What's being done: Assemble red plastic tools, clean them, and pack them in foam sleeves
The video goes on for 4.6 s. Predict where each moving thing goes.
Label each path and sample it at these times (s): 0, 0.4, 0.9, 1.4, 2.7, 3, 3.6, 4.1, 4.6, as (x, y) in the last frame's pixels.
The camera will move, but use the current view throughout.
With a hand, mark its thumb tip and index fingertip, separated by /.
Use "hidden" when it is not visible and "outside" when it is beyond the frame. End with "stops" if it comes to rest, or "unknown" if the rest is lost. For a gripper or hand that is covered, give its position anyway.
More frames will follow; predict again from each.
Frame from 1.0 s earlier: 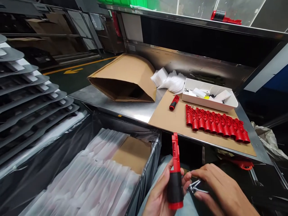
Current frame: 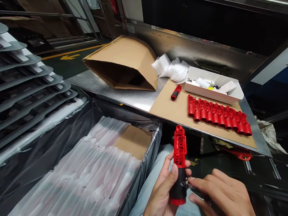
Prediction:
red plastic tool with black grip: (179, 166) (180, 165) (184, 167) (183, 167) (184, 167) (185, 167) (184, 166) (185, 167) (186, 167)
metal nail clippers: (194, 189) (195, 190) (196, 191) (196, 192) (200, 193) (198, 192) (198, 192) (198, 192) (201, 192)
left hand: (177, 162)/(175, 151) (180, 162)/(174, 151) (179, 162)/(182, 150) (177, 161)/(182, 150) (178, 160)/(183, 152) (179, 161)/(183, 153) (178, 160)/(183, 151) (179, 161)/(182, 153) (181, 160)/(185, 151)

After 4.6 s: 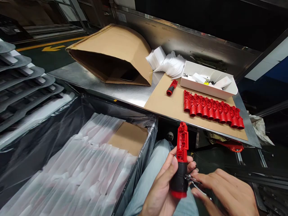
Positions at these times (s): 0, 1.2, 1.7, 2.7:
right hand: (194, 186)/(195, 180) (201, 188)/(200, 176) (196, 188)/(196, 182) (194, 185)/(193, 177)

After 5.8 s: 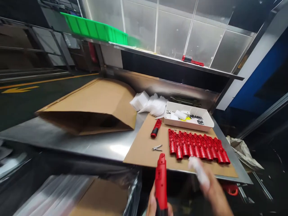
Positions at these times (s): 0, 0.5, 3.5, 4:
white cleaning pad: (199, 171) outside (200, 207) outside
right hand: (202, 183)/(195, 167) outside outside/(175, 215) outside/(177, 214)

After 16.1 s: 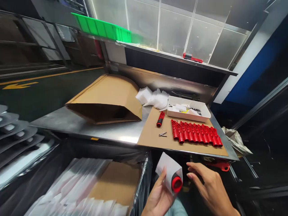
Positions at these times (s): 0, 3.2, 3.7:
red plastic tool with black grip: (161, 119) hidden (186, 194)
right hand: (188, 175)/(185, 166) (196, 188)/(192, 182) (208, 200)/(197, 197)

